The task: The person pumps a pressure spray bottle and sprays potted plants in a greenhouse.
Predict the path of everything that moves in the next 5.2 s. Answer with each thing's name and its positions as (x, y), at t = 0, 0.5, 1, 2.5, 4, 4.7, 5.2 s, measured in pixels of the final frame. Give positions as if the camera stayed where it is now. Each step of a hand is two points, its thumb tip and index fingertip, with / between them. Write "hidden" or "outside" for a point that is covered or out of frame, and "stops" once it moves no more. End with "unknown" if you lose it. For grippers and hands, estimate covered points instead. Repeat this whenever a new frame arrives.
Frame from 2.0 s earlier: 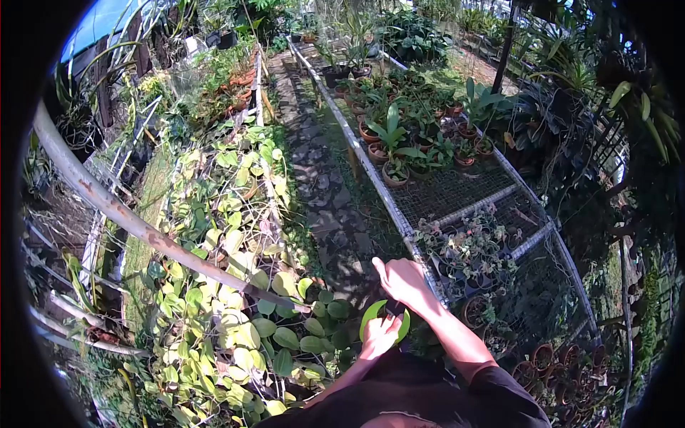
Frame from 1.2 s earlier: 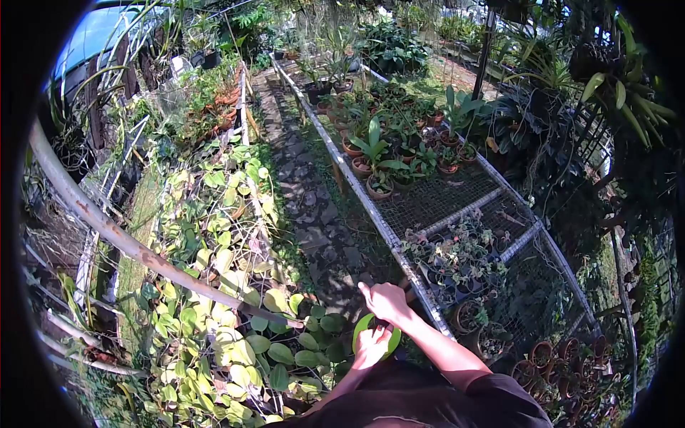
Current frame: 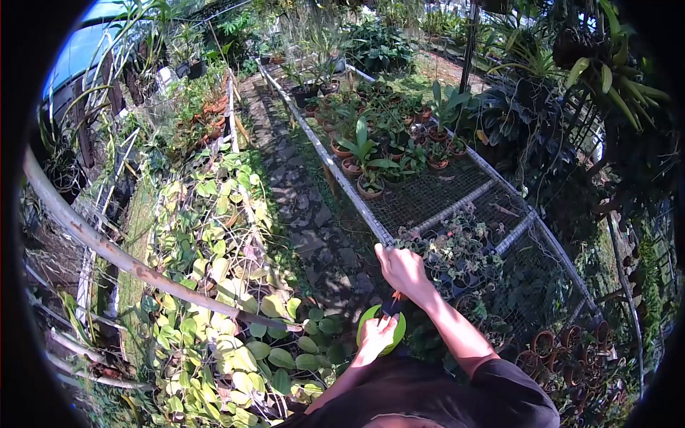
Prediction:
green pressure spray bottle: (383, 323) (381, 326) (382, 326) (391, 319) (379, 309) (382, 309) (385, 301)
left hand: (397, 319)/(392, 331) (392, 321)/(390, 329) (391, 324)/(387, 332) (398, 321)/(396, 324) (396, 309)/(387, 322) (395, 306)/(390, 319) (398, 303)/(392, 314)
right hand: (376, 253)/(391, 276) (367, 278)/(383, 295) (372, 263)/(386, 284) (386, 254)/(397, 269) (378, 256)/(382, 241) (374, 258)/(386, 278) (380, 235)/(394, 259)

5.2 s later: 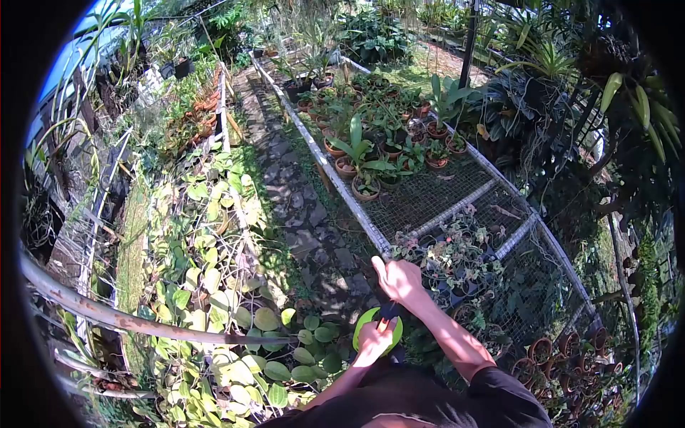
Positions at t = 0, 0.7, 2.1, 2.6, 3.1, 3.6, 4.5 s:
green pressure spray bottle: (379, 325) (384, 325) (548, 342) (546, 398) outside (525, 420) outside
left hand: (393, 324)/(387, 334) (396, 320)/(391, 330) (489, 306)/(499, 273) (503, 379)/(514, 353) (533, 422)/(545, 398) (488, 413)/(499, 397) (540, 422)/(550, 399)
right hand: (374, 260)/(389, 282) (416, 270)/(405, 291) outside/(530, 407) outside unknown

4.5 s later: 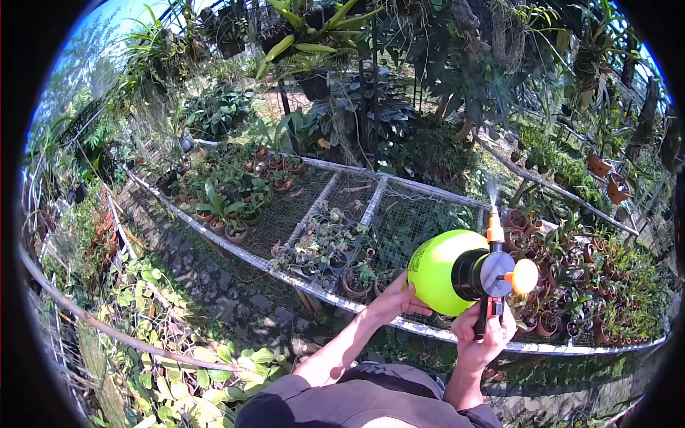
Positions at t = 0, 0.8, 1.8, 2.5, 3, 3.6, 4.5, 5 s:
green pressure spray bottle: (463, 273) (538, 255) (430, 277) (514, 284) (600, 311) (586, 318) (614, 322) (593, 305)
left hand: (412, 283)/(422, 265) (481, 275)/(467, 251) (378, 302)/(383, 277) (465, 302)/(464, 282) (561, 311)/(554, 290) (548, 329)/(546, 314) (580, 320)/(574, 305) (550, 312)/(544, 293)
right hand: (497, 314)/(474, 316) (590, 292)/(567, 293) (492, 319)/(473, 323) (559, 324)/(541, 324) (623, 354)/(612, 346) (618, 351)/(605, 349) (633, 356)/(622, 355) (624, 350)/(611, 345)

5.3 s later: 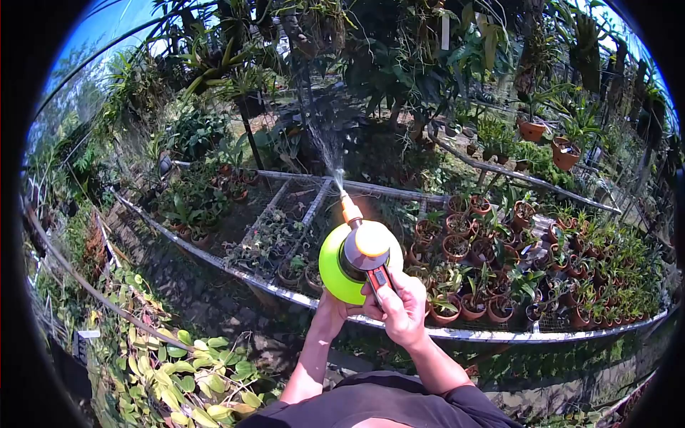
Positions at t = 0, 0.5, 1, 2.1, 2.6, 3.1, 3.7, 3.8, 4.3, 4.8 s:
green pressure spray bottle: (359, 260) (355, 260) (494, 286) (522, 285) (533, 291) (539, 296) (580, 320) (581, 322) (553, 318) (564, 325)
left hand: (329, 286)/(351, 274) (316, 281)/(327, 265) (441, 284)/(452, 279) (478, 295)/(482, 287) (497, 305)/(507, 314) (499, 302)/(506, 310) (542, 319)/(544, 328) (544, 322)/(546, 331) (517, 331)/(520, 333) (527, 335)/(530, 339)
right hand: (382, 286)/(366, 289) (384, 297)/(367, 295) (518, 338)/(498, 323) (554, 317)/(540, 313) (560, 301)/(546, 302) (566, 306)/(551, 306) (604, 336)/(592, 333) (605, 335)/(593, 333) (584, 335)/(569, 336) (593, 337)/(580, 337)

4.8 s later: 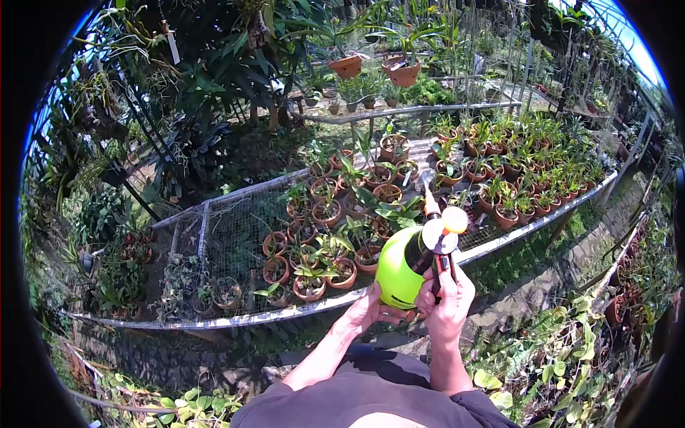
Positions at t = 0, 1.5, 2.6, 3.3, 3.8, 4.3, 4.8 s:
green pressure spray bottle: (413, 260) (503, 258) (339, 223) (543, 218) (522, 206) (540, 187) (568, 170)
left hand: (377, 284)/(398, 283) (443, 267)/(453, 254) (301, 253)/(308, 234) (497, 232)/(497, 225) (485, 226)/(483, 220) (504, 188)/(503, 193) (534, 171)/(527, 168)
right hand: (447, 270)/(428, 274) (536, 305)/(516, 295) (379, 254)/(358, 249) (582, 249)/(562, 251) (559, 224)/(544, 222) (567, 205)/(555, 200) (598, 189)/(585, 189)

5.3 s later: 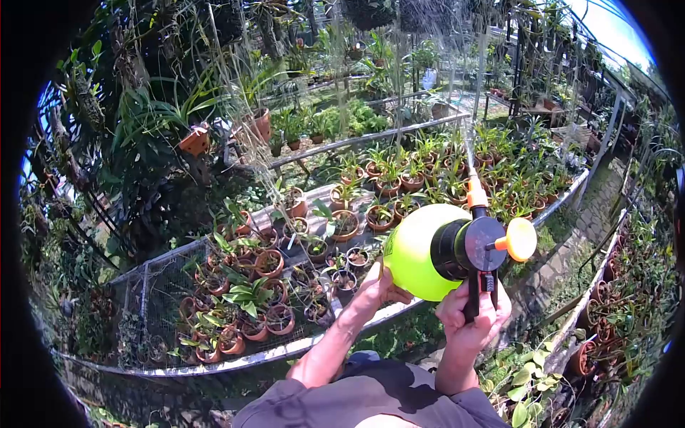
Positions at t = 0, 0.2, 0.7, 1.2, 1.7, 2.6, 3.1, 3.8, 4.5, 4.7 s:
green pressure spray bottle: (445, 250) (465, 242) (500, 204) (519, 184) (483, 193) (526, 173) (562, 159) (546, 174) (573, 151) (571, 155)
left hand: (385, 268)/(402, 260) (408, 258)/(417, 249) (452, 215)/(455, 214) (486, 206)/(476, 200) (457, 231)/(437, 227) (511, 208)/(485, 208) (547, 178)/(522, 173) (533, 204)/(517, 202) (562, 169)/(544, 167) (560, 176)/(544, 174)
right hand: (490, 294)/(462, 291) (507, 275)/(485, 274) (537, 222)/(519, 224) (558, 194)/(547, 201) (528, 190)/(517, 191) (564, 166)/(557, 174) (592, 163)/(584, 168) (578, 167)/(573, 173) (598, 152)/(593, 159) (597, 151)/(593, 160)

